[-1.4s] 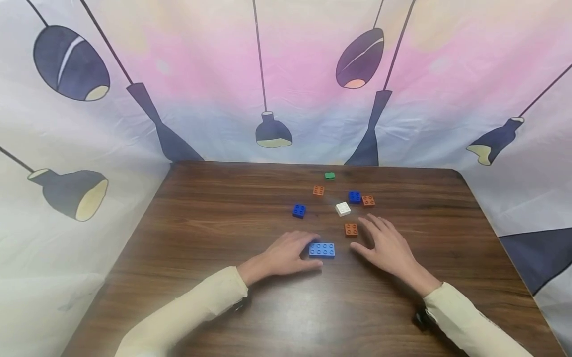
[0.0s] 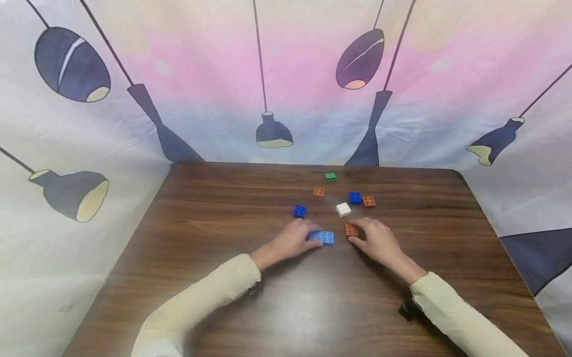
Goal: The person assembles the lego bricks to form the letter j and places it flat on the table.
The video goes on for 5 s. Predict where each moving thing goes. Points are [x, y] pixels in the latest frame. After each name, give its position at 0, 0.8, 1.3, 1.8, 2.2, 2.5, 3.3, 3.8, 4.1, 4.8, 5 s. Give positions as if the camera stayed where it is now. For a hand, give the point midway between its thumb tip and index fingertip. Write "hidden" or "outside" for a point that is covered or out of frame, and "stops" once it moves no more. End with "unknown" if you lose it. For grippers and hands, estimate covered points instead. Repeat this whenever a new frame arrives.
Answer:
orange square lego brick: [351, 230] [347, 227] [340, 223] [338, 225] stops
left hand: [316, 238] [317, 231] [317, 231] [317, 232] [317, 232] [317, 232] [317, 231] [317, 232] [316, 229] [300, 214] [299, 213]
right hand: [343, 231] [338, 226] [331, 223] [328, 226] [326, 228] [326, 229] [325, 230] stops

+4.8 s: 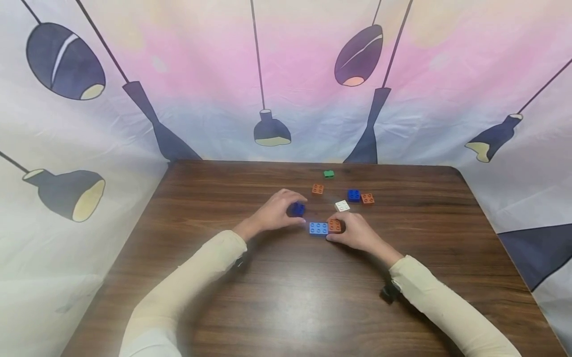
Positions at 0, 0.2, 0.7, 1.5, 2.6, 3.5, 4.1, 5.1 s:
dark blue square lego brick: [299, 209] [299, 209] [298, 209] [300, 209] [308, 225] stops
left hand: [299, 212] [298, 211] [295, 210] [296, 210] [305, 227] [307, 228] [307, 228] [312, 227]

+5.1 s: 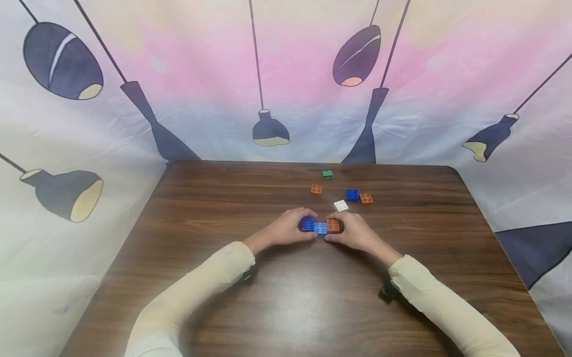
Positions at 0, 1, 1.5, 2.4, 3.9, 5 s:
orange square lego brick: [366, 198] [366, 198] [366, 198] [366, 198] [357, 205] [337, 218]
left hand: [310, 226] [323, 228] stops
right hand: [319, 229] [350, 207] [359, 198] [357, 198] [348, 205] [328, 219]

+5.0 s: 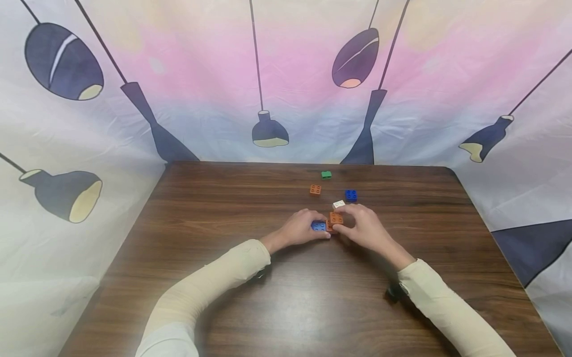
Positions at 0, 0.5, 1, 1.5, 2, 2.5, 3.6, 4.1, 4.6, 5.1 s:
right hand: [327, 219] [325, 222] [323, 223] [323, 224] [324, 225] [323, 225] [340, 215] [346, 197] stops

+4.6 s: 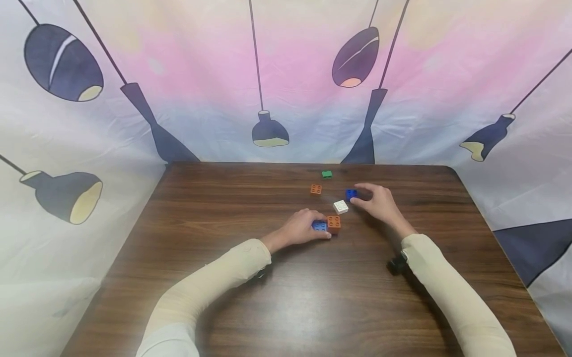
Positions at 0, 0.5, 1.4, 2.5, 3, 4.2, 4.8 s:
dark blue square lego brick: [352, 195] [352, 195] [354, 195] [340, 207] [335, 215] stops
right hand: [347, 192] [346, 194] [349, 195] [334, 208] [329, 216] stops

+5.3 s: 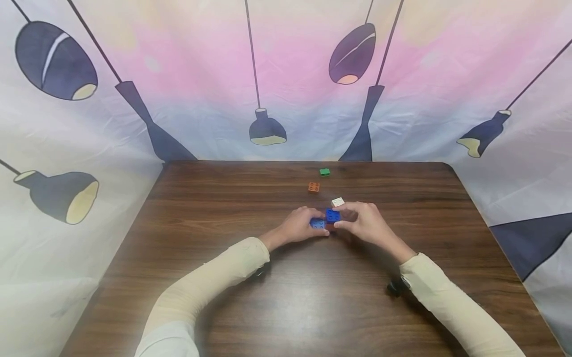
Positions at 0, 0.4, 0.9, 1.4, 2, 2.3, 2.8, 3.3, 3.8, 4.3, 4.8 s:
right hand: [327, 218] [326, 218] [326, 218] [330, 215] [341, 205] [339, 201] [332, 202] [330, 205] [333, 205] [333, 197] [330, 196]

